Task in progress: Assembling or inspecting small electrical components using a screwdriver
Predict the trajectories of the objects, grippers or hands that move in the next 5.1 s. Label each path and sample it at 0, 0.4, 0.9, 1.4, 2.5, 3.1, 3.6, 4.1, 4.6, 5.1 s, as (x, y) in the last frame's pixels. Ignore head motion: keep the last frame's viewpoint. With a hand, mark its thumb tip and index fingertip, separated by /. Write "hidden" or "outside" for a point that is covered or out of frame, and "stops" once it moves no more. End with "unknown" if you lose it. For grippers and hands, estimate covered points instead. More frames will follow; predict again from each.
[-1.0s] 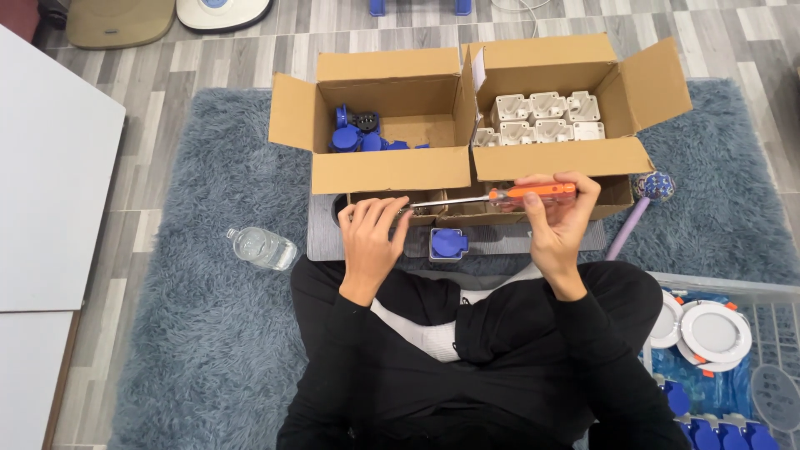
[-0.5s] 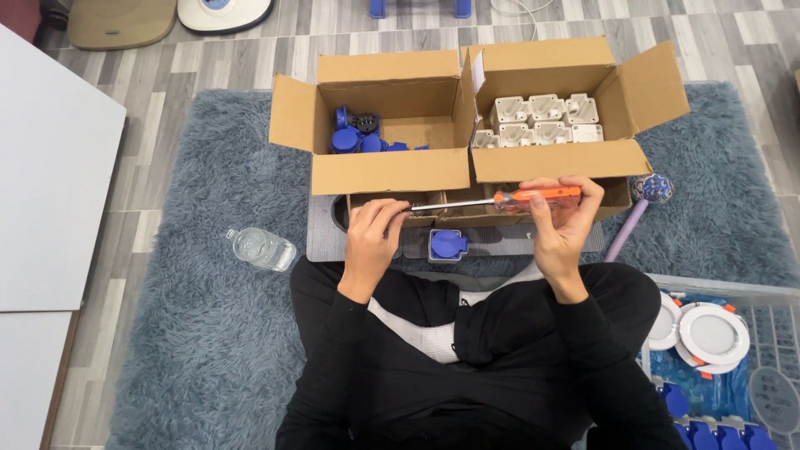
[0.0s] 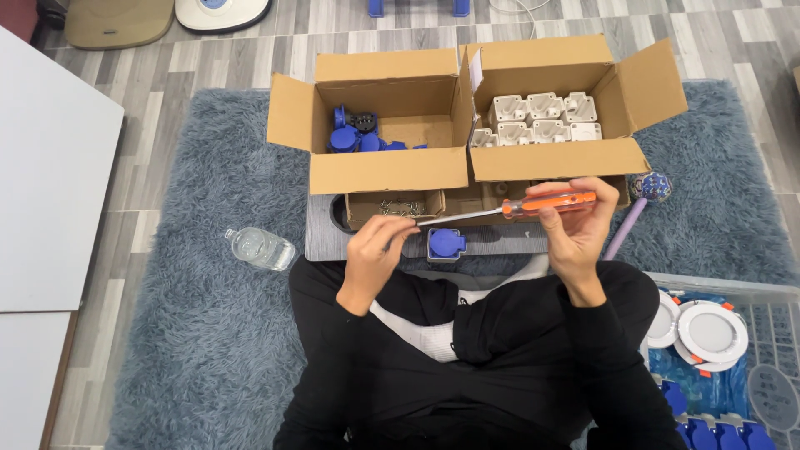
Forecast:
orange-handled screwdriver: (515, 209) (524, 211) (531, 212) (532, 215) (516, 229) (477, 237) stops
left hand: (413, 226)/(416, 225) (428, 242)/(429, 241) (435, 246)/(436, 245) (449, 255)/(443, 241) (461, 265)/(448, 240) stops
right hand: (543, 203)/(577, 181) (551, 204)/(595, 163) (557, 203)/(607, 160) (559, 205)/(608, 165) (530, 234)/(565, 188) (478, 242)/(481, 204) (494, 243)/(470, 200) (459, 237)/(467, 193) (476, 240)/(467, 198) (491, 242)/(463, 192)

